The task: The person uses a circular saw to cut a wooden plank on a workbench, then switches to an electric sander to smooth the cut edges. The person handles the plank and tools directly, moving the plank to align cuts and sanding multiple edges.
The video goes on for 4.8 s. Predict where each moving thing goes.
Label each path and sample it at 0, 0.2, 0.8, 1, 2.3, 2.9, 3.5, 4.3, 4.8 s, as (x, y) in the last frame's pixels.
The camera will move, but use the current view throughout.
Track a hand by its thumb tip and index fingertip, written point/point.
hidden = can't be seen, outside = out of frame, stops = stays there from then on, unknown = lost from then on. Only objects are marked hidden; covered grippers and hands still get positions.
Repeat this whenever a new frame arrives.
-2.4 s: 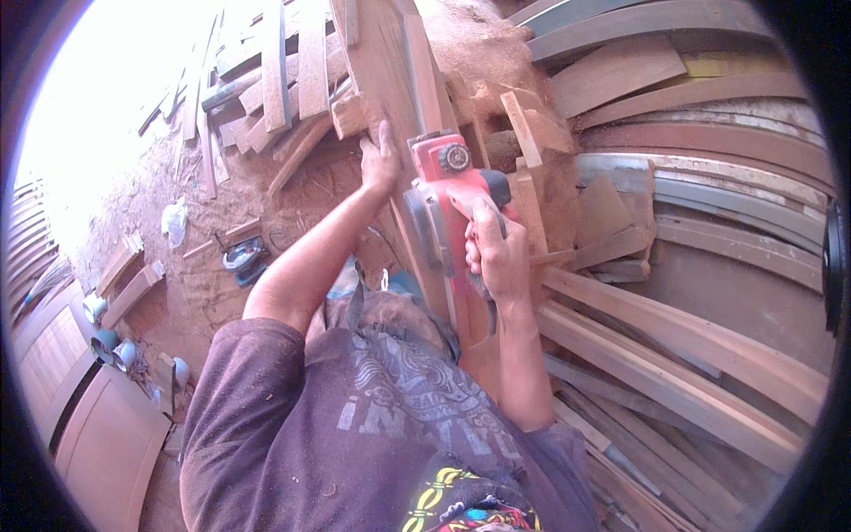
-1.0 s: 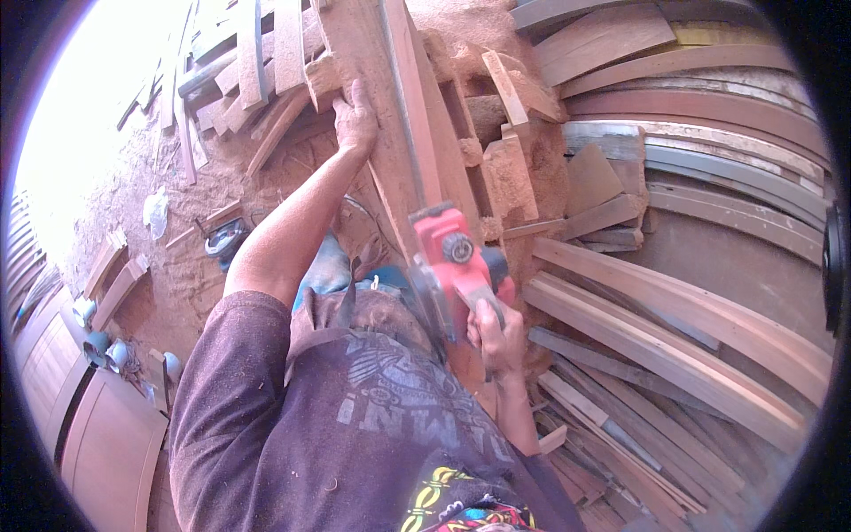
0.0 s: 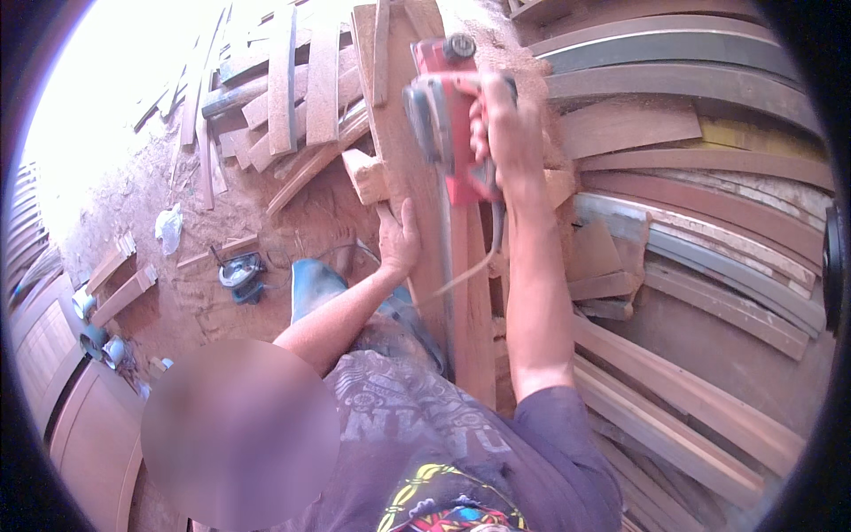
red electric hand planer: (457, 113) (454, 57) (511, 362) (505, 398) (485, 398) stops
narrow wooden plank: (468, 233) (468, 233) (468, 233) (468, 233) (502, 391) (523, 391) (495, 384) (536, 383) (540, 373)
left hand: (408, 201)/(380, 190) (409, 199)/(380, 191) (408, 177)/(376, 176) (401, 201)/(362, 188) (465, 463)/(486, 401) (494, 476)/(519, 420) (468, 475)/(488, 424) (526, 482)/(553, 431) (524, 478)/(551, 432)
right hand: (488, 69)/(460, 90) outside/(462, 23) (543, 383)/(515, 377) (525, 417)/(502, 412) (495, 405)/(480, 404) stops

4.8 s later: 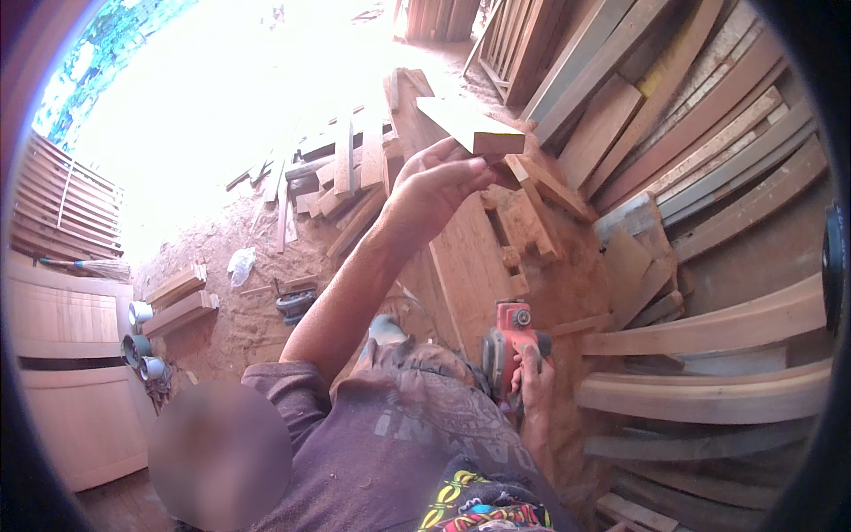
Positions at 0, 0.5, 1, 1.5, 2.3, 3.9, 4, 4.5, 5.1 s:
red electric hand planer: (516, 347) (512, 350) (489, 357) (468, 285) (432, 148) (524, 338) (524, 339) (518, 346) (502, 341)
narrow wooden plank: (468, 124) (446, 199) (456, 213) (456, 213) (456, 213) (456, 214) (455, 214) (453, 214) (435, 217)
left hand: (474, 161)/(487, 137) (465, 283)/(456, 276) (428, 297)/(426, 300) (350, 342)/(353, 345) (462, 259)/(424, 224) (441, 238)/(438, 199) (436, 242)/(429, 202) (428, 298)/(423, 303) (416, 295)/(434, 305)
right hand: (529, 348)/(517, 363) (531, 351)/(515, 365) (496, 366)/(492, 378) (477, 285)/(476, 309) (442, 134)/(444, 154) (542, 357)/(520, 365) (542, 357)/(520, 366) (530, 354)/(515, 365) (516, 346)/(507, 362)

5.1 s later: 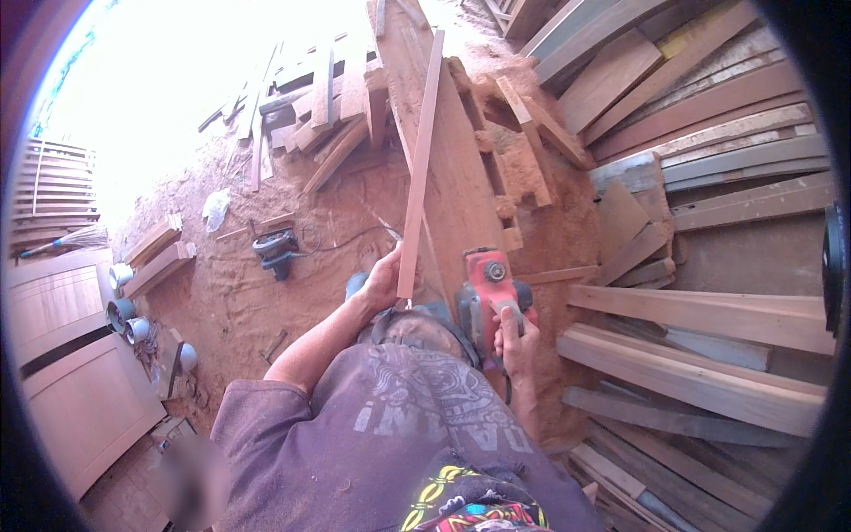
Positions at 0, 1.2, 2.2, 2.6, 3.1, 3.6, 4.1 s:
narrow wooden plank: (422, 157) (414, 163) (424, 150) (435, 134) (465, 71) (480, 62) (483, 61)
left hand: (398, 242)/(417, 253) (411, 263)/(426, 262) (424, 263)/(426, 254) (442, 248)/(421, 209) (491, 133)/(440, 81) (522, 131)/(461, 78) (532, 129)/(468, 75)

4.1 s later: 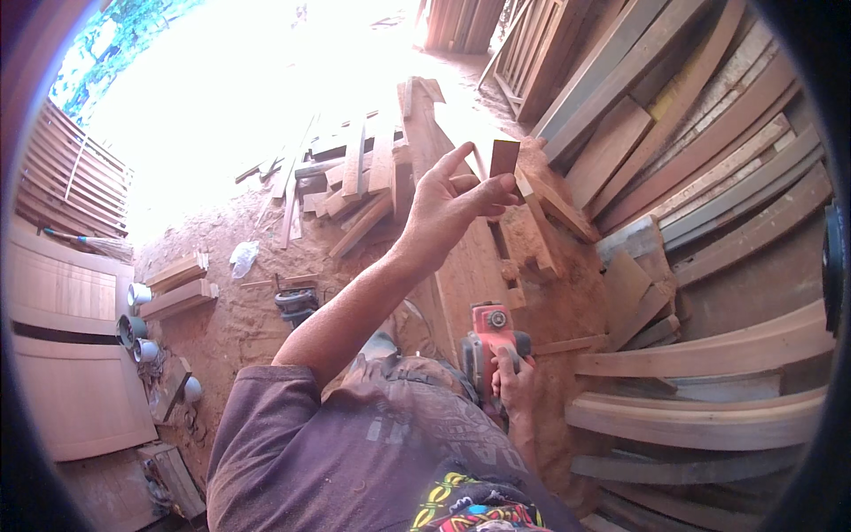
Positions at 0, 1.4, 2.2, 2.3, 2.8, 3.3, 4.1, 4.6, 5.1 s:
red electric hand planer: (493, 347) (498, 368) (500, 376) (505, 373) (513, 367) (491, 340) (463, 174) (489, 332) (483, 281)
narrow wooden plank: (479, 136) (452, 204) (450, 198) (451, 200) (456, 209) (465, 235) stops
left hand: (509, 180)/(469, 148) (471, 323)/(459, 277) (471, 253)/(449, 214) (470, 252)/(447, 212) (473, 278)/(452, 237) (433, 221)/(395, 209) (438, 225)/(418, 224) (435, 219)/(418, 220) (432, 191)/(415, 200)
right hand: (500, 350)/(494, 364) (504, 378)/(496, 397) (507, 390)/(494, 404) (518, 389)/(500, 399) (526, 383)/(507, 391) (503, 356)/(495, 377) (471, 151)/(462, 174) (507, 342)/(496, 364) (497, 293)/(488, 316)

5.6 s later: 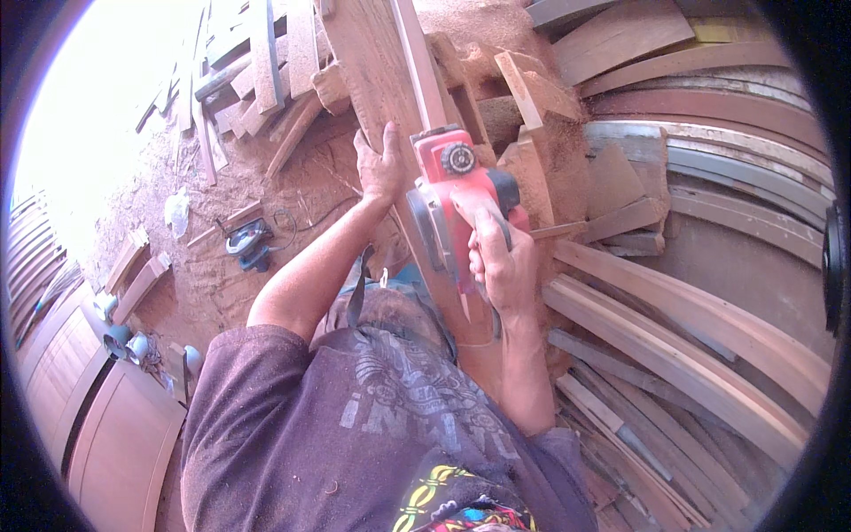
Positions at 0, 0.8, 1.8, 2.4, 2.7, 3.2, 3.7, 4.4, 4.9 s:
red electric hand planer: (459, 202) (423, 78) outside (501, 338) (490, 335) (481, 281) (467, 207) (434, 97) (414, 32)
left hand: (392, 125)/(366, 127) (397, 139)/(364, 134) (402, 137)/(371, 135) (386, 111)/(353, 114) (385, 107)/(352, 113) (389, 118)/(364, 121) (392, 125)/(364, 127) (395, 135)/(363, 131) (398, 139)/(364, 137)
right hand: (483, 214)/(471, 243) (442, 49)/(429, 82) outside (523, 369)/(505, 369) (502, 363)/(492, 374) (498, 306)/(488, 325) (488, 219)/(477, 248) (447, 73)/(441, 99) outside/(412, 13)

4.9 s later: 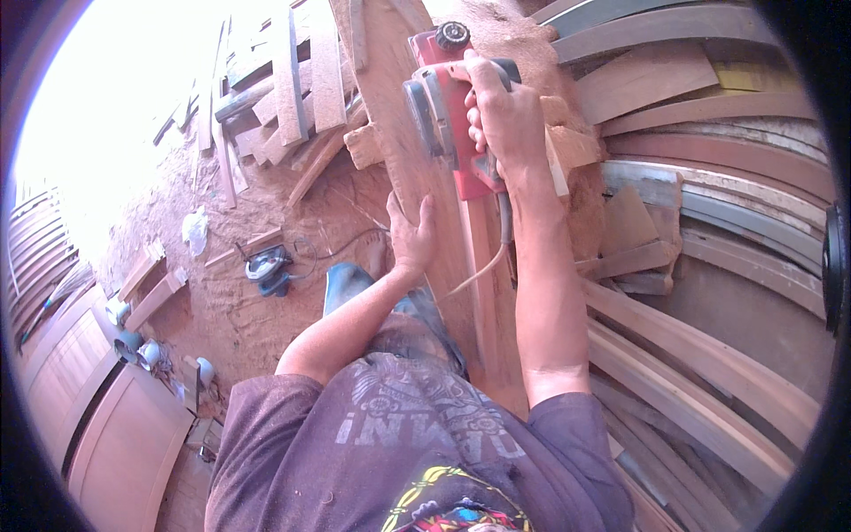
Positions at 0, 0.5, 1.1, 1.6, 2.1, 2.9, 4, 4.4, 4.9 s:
red electric hand planer: (457, 106) (451, 46) (536, 387) (512, 390) (510, 387) stops
narrow wooden plank: (479, 233) (479, 233) (479, 233) (471, 243) (447, 264) (445, 256) (527, 388) (535, 377) (547, 362)
left hand: (429, 198)/(394, 189) (429, 195)/(397, 186) (418, 175)/(377, 168) (484, 332)/(458, 294) (445, 348)/(420, 313) (446, 358)/(430, 308) (531, 457)/(518, 381) (542, 462)/(507, 358) (555, 452)/(529, 358)
right hand: (471, 57)/(454, 81) outside (554, 410)/(535, 404) (514, 407)/(510, 401) (518, 400)/(509, 402) (517, 392)/(506, 394) stops

